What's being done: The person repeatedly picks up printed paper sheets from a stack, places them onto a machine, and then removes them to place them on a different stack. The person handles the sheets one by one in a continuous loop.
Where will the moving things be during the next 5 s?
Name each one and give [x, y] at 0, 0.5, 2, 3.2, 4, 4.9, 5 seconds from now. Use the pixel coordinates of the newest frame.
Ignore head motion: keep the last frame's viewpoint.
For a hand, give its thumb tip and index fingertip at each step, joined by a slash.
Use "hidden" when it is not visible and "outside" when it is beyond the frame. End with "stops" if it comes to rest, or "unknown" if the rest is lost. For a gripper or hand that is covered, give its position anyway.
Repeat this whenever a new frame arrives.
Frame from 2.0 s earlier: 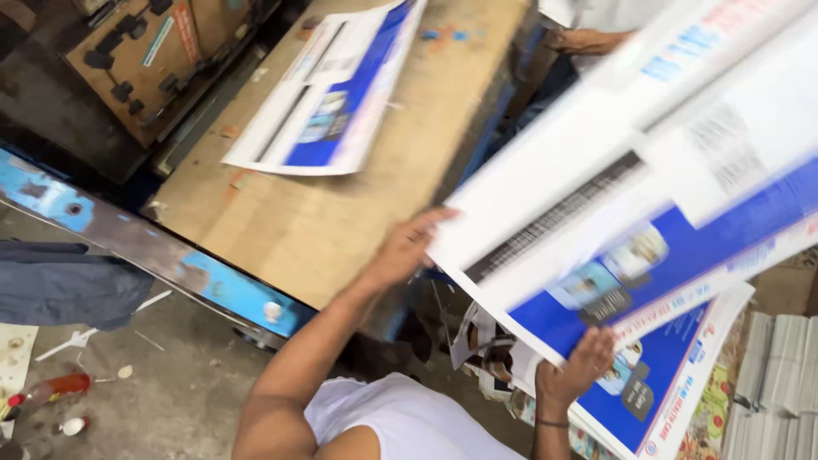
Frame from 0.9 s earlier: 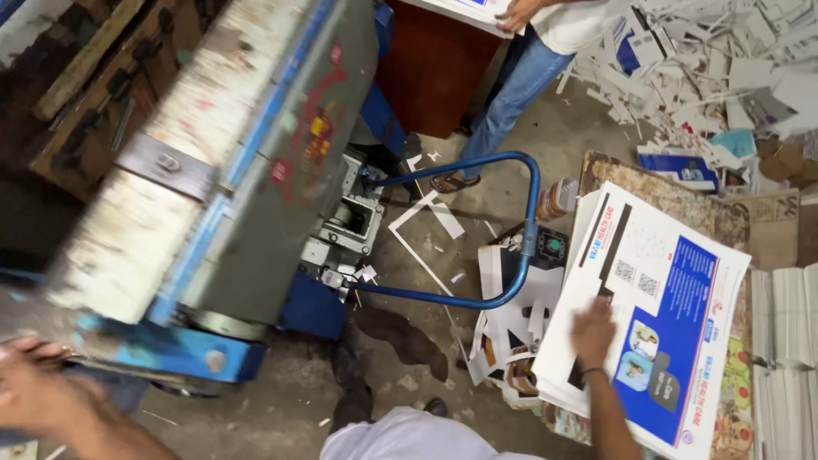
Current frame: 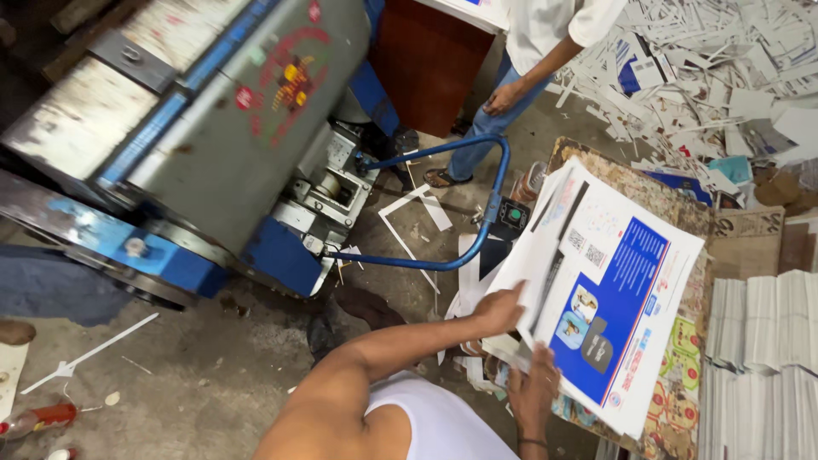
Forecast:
blue and white printed sheet: [606, 291] [479, 82] hidden outside hidden hidden hidden
blue and white printed sheet: hidden [555, 260] [597, 289] [330, 101] hidden hidden hidden
blue and white printed sheet: hidden hidden hidden [501, 221] [563, 248] [610, 278] [593, 262]
left hand: [521, 310]/[522, 280] [308, 171]/[315, 155] [417, 264]/[430, 251] [240, 161]/[242, 157] [1, 172]/[1, 170] [519, 303]/[518, 275] [534, 293]/[545, 262]
right hand: [513, 366]/[541, 343] [468, 263]/[476, 232] [614, 350]/[616, 344] [380, 210]/[363, 184] [516, 246]/[538, 236] [505, 353]/[533, 331] [521, 353]/[551, 336]

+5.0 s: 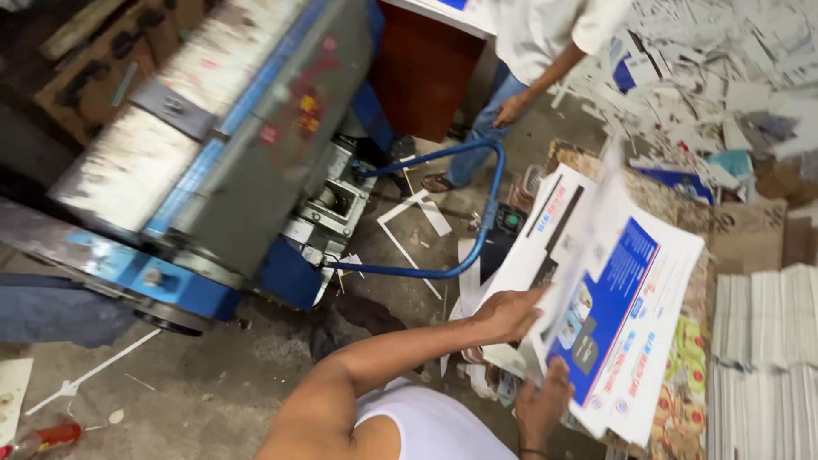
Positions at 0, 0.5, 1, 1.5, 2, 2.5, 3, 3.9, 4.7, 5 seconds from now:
blue and white printed sheet: [598, 281] [373, 96] [277, 114] hidden hidden hidden [294, 9] hidden hidden hidden
blue and white printed sheet: [645, 326] [645, 326] [645, 326] [645, 326] [600, 290] [589, 273] [399, 142] hidden hidden hidden
blue and white printed sheet: hidden hidden hidden hidden hidden [615, 300] [615, 300] [615, 300] [611, 287] [639, 229]
left hand: [537, 314]/[548, 281] [263, 182]/[263, 164] [156, 180]/[151, 180] [44, 228]/[47, 224] [457, 280]/[468, 267] [526, 301]/[540, 266] [267, 183]/[267, 171] [36, 208]/[37, 197] [537, 310]/[533, 278] [523, 290]/[545, 253]
right hand: [528, 373]/[558, 354] [436, 261]/[423, 226] [340, 211]/[337, 199] [525, 262]/[551, 252] [634, 344]/[660, 342] [526, 368]/[557, 346] [426, 239]/[411, 213] [424, 314]/[420, 301] [528, 361]/[552, 340] [546, 348]/[585, 338]

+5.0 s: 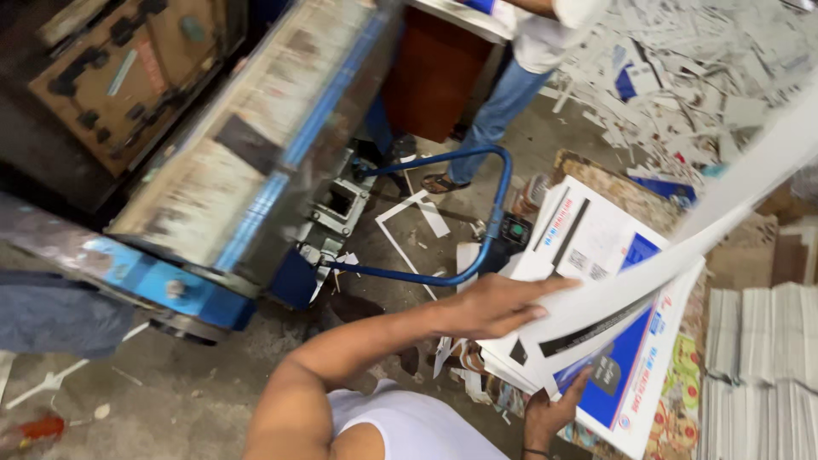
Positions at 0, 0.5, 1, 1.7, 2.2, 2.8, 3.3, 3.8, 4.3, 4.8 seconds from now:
blue and white printed sheet: [658, 262] [381, 94] [263, 42] [263, 42] [263, 42] [263, 42] hidden hidden hidden hidden
blue and white printed sheet: [598, 256] [598, 256] [598, 256] [596, 303] [621, 314] [485, 90] [323, 105] hidden hidden hidden
blue and white printed sheet: hidden hidden hidden hidden hidden [590, 302] [590, 302] [590, 302] [591, 298] [598, 288]
left hand: [537, 318]/[566, 283] [265, 163]/[269, 154] [157, 134]/[155, 133] [357, 226]/[373, 224] [534, 324]/[541, 298] [319, 182]/[327, 163] [196, 148]/[193, 147] [35, 161]/[41, 149] [467, 289]/[475, 271] [540, 305]/[563, 279]
right hand: [547, 373]/[588, 367] [416, 241]/[402, 208] [400, 209]/[401, 203] [558, 350]/[558, 346] [519, 379]/[546, 360] [476, 274]/[479, 243] [361, 189]/[360, 171] [409, 314]/[409, 306] [608, 371]/[632, 373] [526, 371]/[558, 354]

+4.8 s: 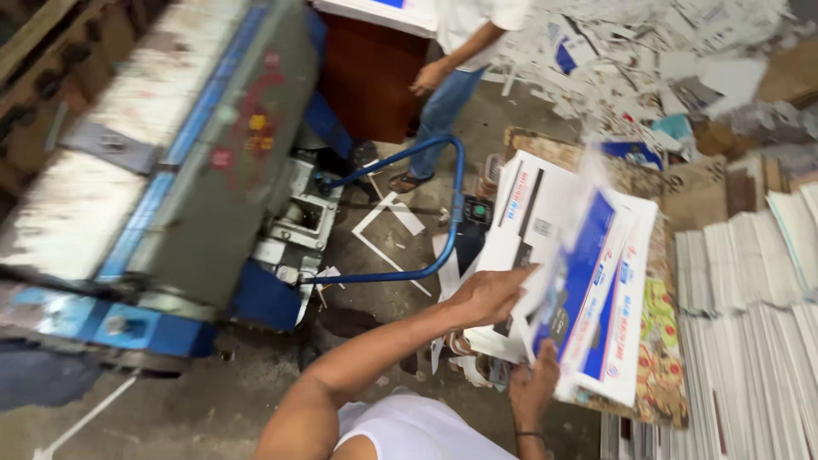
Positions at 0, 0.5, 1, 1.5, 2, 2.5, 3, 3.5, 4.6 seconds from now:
blue and white printed sheet: [573, 262] [410, 99] [265, 137] hidden hidden hidden [220, 68] hidden hidden
blue and white printed sheet: [616, 300] [616, 300] [616, 300] [616, 300] [574, 278] [589, 235] [415, 110] [450, 166] [570, 262]
left hand: [518, 295]/[534, 264] [263, 211]/[266, 194] [135, 213]/[133, 210] [44, 253]/[27, 237] [481, 313]/[476, 287] [511, 290]/[522, 256] [251, 241]/[248, 221] [329, 277]/[322, 255] [487, 305]/[480, 280]
right hand: [523, 360]/[550, 336] [436, 263]/[418, 228] [330, 225]/[328, 212] [404, 340]/[400, 330] [595, 348]/[616, 342] [526, 352]/[555, 332] [433, 256]/[418, 223] [496, 213]/[477, 190] [523, 352]/[547, 330]

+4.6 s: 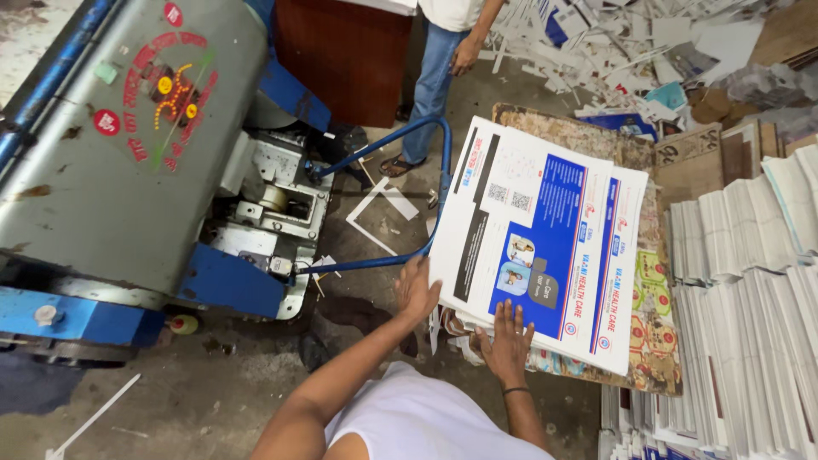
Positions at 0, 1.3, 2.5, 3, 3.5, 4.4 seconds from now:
blue and white printed sheet: [524, 233] [201, 133] hidden [22, 113] [22, 113] hidden
blue and white printed sheet: [616, 275] [616, 275] [500, 230] [420, 94] [216, 115] hidden
blue and white printed sheet: hidden hidden [597, 258] [597, 258] [597, 258] [517, 224]
left hand: [436, 282]/[426, 257] [99, 217]/[89, 218] [407, 260]/[408, 250] [259, 211]/[268, 181] [135, 209]/[139, 201] [78, 243]/[76, 232]
right hand: [479, 326]/[501, 302] [278, 220]/[270, 207] [456, 332]/[473, 305] [422, 263]/[442, 238] [273, 214]/[257, 192] [452, 289]/[455, 272]

